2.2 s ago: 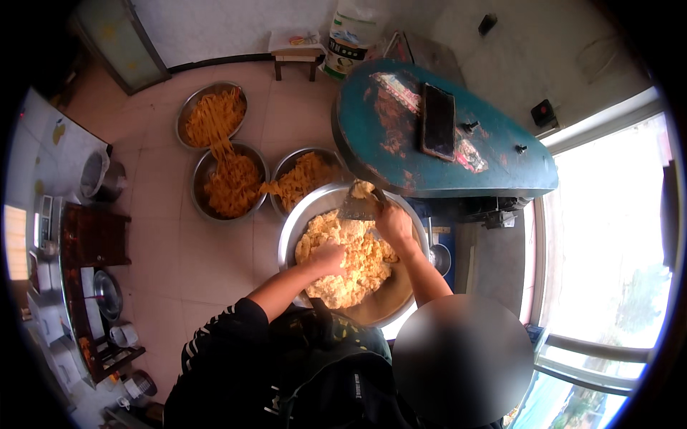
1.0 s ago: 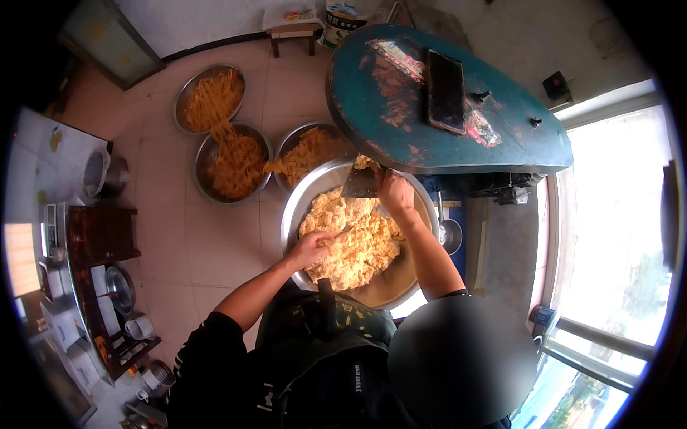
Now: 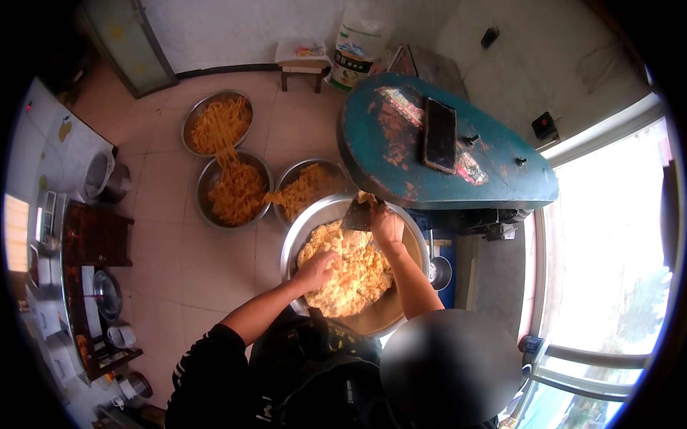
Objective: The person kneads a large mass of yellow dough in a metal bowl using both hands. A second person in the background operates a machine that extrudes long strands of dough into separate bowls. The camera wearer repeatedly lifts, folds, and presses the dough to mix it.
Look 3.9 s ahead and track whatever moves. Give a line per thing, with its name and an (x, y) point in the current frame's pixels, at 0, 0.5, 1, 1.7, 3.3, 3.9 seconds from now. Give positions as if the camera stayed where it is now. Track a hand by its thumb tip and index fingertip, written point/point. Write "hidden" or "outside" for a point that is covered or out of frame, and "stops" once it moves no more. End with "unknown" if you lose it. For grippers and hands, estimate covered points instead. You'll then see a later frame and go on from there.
left hand: (330, 270)/(336, 254) (318, 267)/(326, 254) (324, 268)/(323, 255) (335, 253)/(345, 232) (324, 276)/(324, 263) (331, 264)/(334, 249)

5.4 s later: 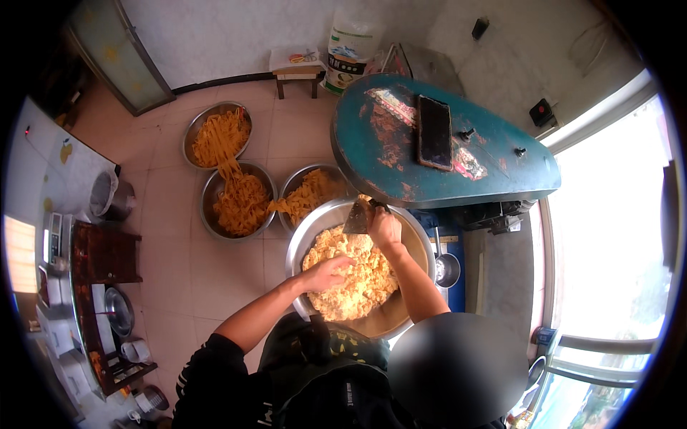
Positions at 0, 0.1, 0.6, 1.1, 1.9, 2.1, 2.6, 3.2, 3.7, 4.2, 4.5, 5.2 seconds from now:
short wooden pusher stick: hidden hidden hidden (388, 224) (384, 211) (382, 213) (371, 201) (380, 210) (372, 203) (377, 210) (380, 215) (387, 226)
left hand: (339, 280)/(354, 263) (336, 281)/(350, 264) (346, 286)/(363, 275) (355, 244)/(371, 242) (327, 271)/(327, 265) (321, 272)/(322, 264) (321, 281)/(324, 266) (320, 278)/(324, 265) (320, 280)/(325, 269) (327, 279)/(324, 268) (322, 279)/(325, 266) (352, 230)/(363, 214)
right hand: (368, 213)/(376, 217) (370, 215)/(378, 218) (366, 211)/(374, 210) (395, 231)/(398, 231) (377, 221)/(384, 223) (378, 217)/(385, 211) (372, 209)/(381, 206) (375, 215)/(383, 221) (372, 209)/(379, 209) (367, 209)/(375, 214) (366, 207)/(374, 208) (396, 238)/(402, 238)

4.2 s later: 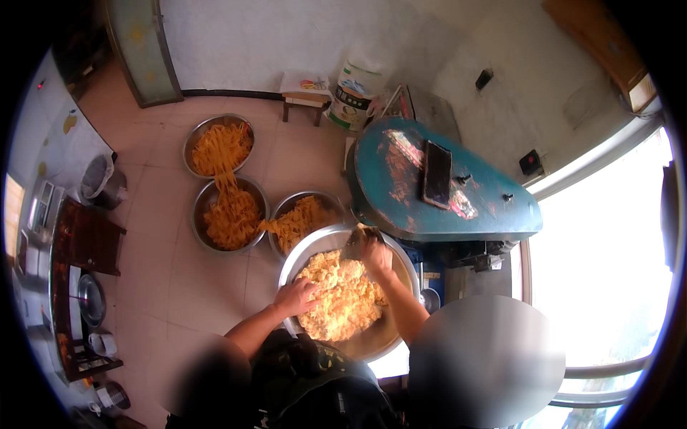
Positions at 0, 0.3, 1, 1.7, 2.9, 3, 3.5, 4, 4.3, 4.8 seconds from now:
short wooden pusher stick: (371, 241) (374, 245) (380, 256) (396, 299) (385, 312) (385, 312) (385, 313) (389, 261) (369, 234) (375, 242)
large metal bowl: (349, 294) (349, 294) (349, 294) (346, 294) (336, 294) stops
left hand: (317, 301)/(315, 290) (312, 300)/(317, 288) (348, 257)/(360, 242) (306, 293)/(298, 283) (317, 276)/(308, 270) (316, 281)/(308, 269) (344, 331)/(349, 322) (343, 304)/(338, 292) (332, 308)/(329, 290) (330, 295)/(325, 284)
right hand: (363, 239)/(369, 244) (362, 237)/(369, 239) (388, 268)/(392, 268) (399, 309)/(406, 306) (387, 323)/(391, 325) (387, 322)/(391, 325) (388, 324)/(392, 325) (391, 275)/(395, 277) (365, 236)/(372, 238) (367, 243)/(372, 239)

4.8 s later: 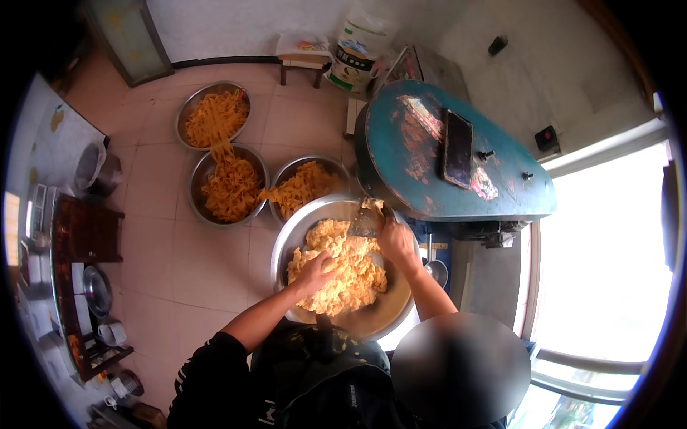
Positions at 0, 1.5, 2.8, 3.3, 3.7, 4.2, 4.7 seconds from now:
short wooden pusher stick: (384, 214) (400, 238) (380, 227) (385, 222) stops
left hand: (336, 272)/(331, 259) (378, 234)/(373, 215) (338, 272)/(336, 263) (316, 291)/(319, 268) (308, 291)/(315, 273) stops
right hand: (376, 216)/(381, 211) (405, 250)/(407, 251) (381, 225)/(390, 234) (388, 226)/(392, 217) (393, 228)/(399, 220) (385, 227)/(390, 222) (381, 219)/(388, 216)

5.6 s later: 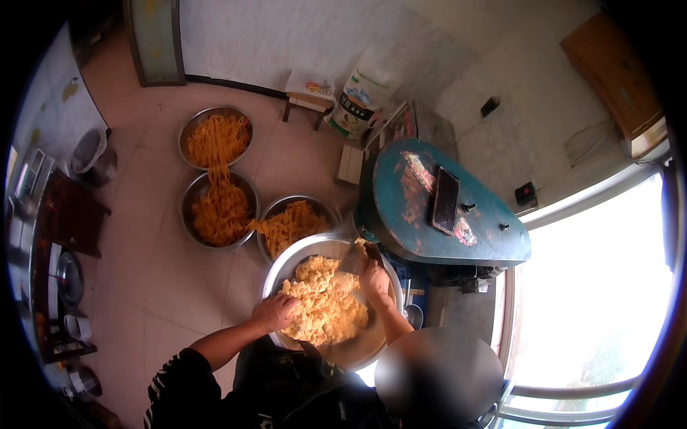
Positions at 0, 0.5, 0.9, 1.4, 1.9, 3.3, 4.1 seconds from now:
mass of yellow dough: (323, 302) (324, 302) (328, 303) (333, 307) (336, 307) (304, 299) (304, 293)
short wooden pusher stick: (370, 257) (368, 249) (372, 261) (379, 277) (385, 292) (373, 308) (378, 305)
large metal bowl: (332, 302) (332, 302) (332, 302) (332, 302) (332, 302) (320, 302) (316, 292)
left hand: (291, 317)/(297, 300) (291, 316)/(297, 300) (290, 313)/(295, 298) (330, 304)/(334, 282) (329, 282)/(340, 271) (276, 269)/(276, 278) (282, 281)/(292, 292)
right hand: (363, 256)/(370, 263) (362, 251)/(368, 260) (361, 251)/(364, 256) (359, 250)/(357, 253) (385, 306)/(390, 305) (373, 321)/(378, 320) (374, 316)/(377, 317)

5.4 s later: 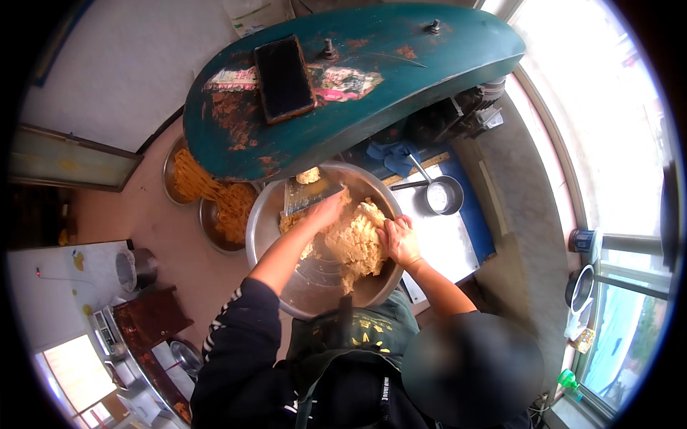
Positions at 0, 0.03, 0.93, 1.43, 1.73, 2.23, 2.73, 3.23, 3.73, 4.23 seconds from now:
mass of yellow dough: (346, 238) (346, 238) (341, 239) (334, 236) (331, 238) (332, 237) (327, 237) (322, 237) (312, 242) (308, 245)
short wooden pusher stick: (372, 216) (373, 216) (377, 217) (344, 190) (318, 170) (329, 175) (326, 168) (311, 172) (322, 169) (314, 171)
left hand: (343, 203)/(343, 193) (347, 202)/(346, 193) (357, 238)/(352, 213) (353, 255)/(344, 238) (347, 251)/(339, 240) (333, 249)/(333, 239) (346, 250)/(333, 239) (332, 256)/(323, 250) (325, 257)/(313, 239) (313, 253)/(305, 240)
right hand: (380, 231)/(387, 227) (380, 231)/(387, 227) (383, 231)/(388, 225) (356, 202)/(364, 197) (318, 177)/(332, 172) (324, 180)/(338, 178) (327, 175)/(332, 161) (312, 178)/(323, 168) (320, 181)/(331, 174) (310, 175)/(325, 171)

